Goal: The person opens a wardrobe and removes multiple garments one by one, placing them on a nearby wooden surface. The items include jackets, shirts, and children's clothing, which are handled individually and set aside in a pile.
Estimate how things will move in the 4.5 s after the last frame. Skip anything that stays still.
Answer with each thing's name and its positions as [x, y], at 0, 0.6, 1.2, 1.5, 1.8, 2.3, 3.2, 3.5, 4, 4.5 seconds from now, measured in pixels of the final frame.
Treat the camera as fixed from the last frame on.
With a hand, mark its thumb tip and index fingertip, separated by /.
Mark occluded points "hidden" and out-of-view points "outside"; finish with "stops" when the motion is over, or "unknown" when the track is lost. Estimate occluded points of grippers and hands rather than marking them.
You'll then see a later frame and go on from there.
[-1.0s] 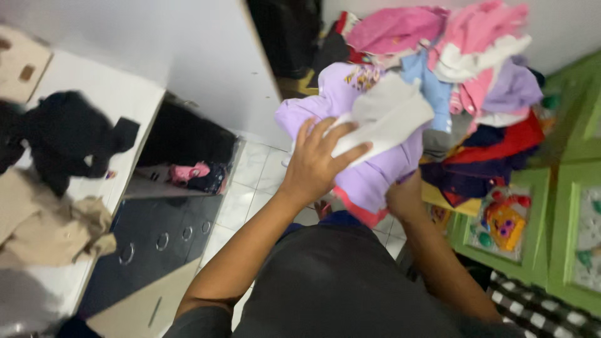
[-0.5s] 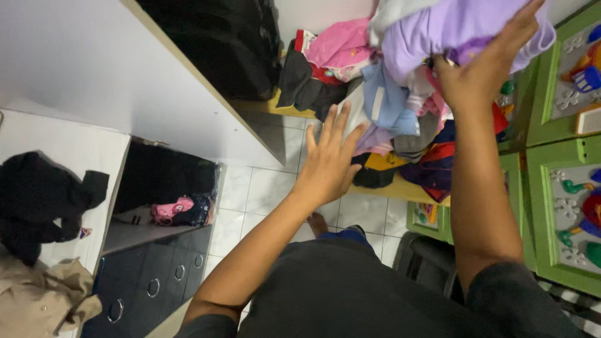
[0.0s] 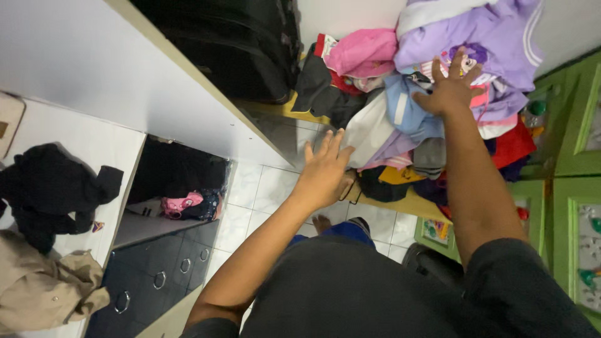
lilac cartoon-print jacket: [470, 47] [500, 46] stops
beige garment: [45, 286] [45, 286] [45, 286] outside outside outside outside outside [6, 308] [69, 306]
black garment: [54, 192] [54, 192] [54, 192] [54, 192] [54, 192] outside outside outside [62, 229] [102, 252]
left hand: [349, 185]/[351, 150] [232, 219]/[221, 196] [39, 300]/outside [15, 278]/outside [29, 267]/outside [30, 267]/outside outside outside [42, 304]/[47, 279] [131, 268]/[139, 247]
right hand: [412, 102]/[436, 63] [287, 193]/[286, 159] [189, 236]/[181, 214] [162, 238]/[156, 218] [111, 229]/[97, 212] [17, 216]/outside outside [12, 249]/[3, 234] [126, 249]/[111, 230] [161, 280]/[153, 242]

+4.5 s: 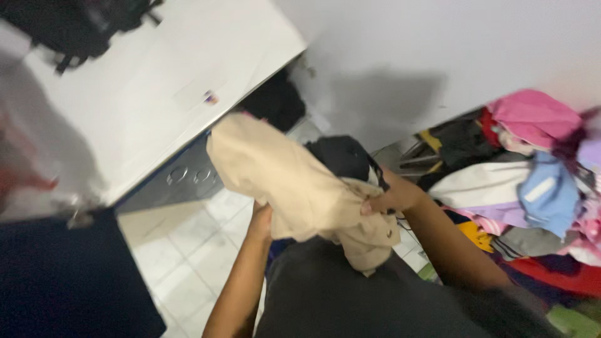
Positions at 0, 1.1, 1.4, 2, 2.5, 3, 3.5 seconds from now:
beige garment: [296, 192] outside outside [558, 70] outside stops
black garment: [346, 160] outside outside outside [593, 167] outside outside
left hand: [283, 191]/[282, 176] [553, 126]/[541, 114] [580, 76]/[562, 62] [507, 94]/[497, 73] [569, 170]/[597, 139] [569, 122]/[563, 129] [575, 161]/[566, 152]
right hand: [365, 209]/[345, 175] outside outside outside [567, 199]/[593, 189] [592, 182]/outside outside

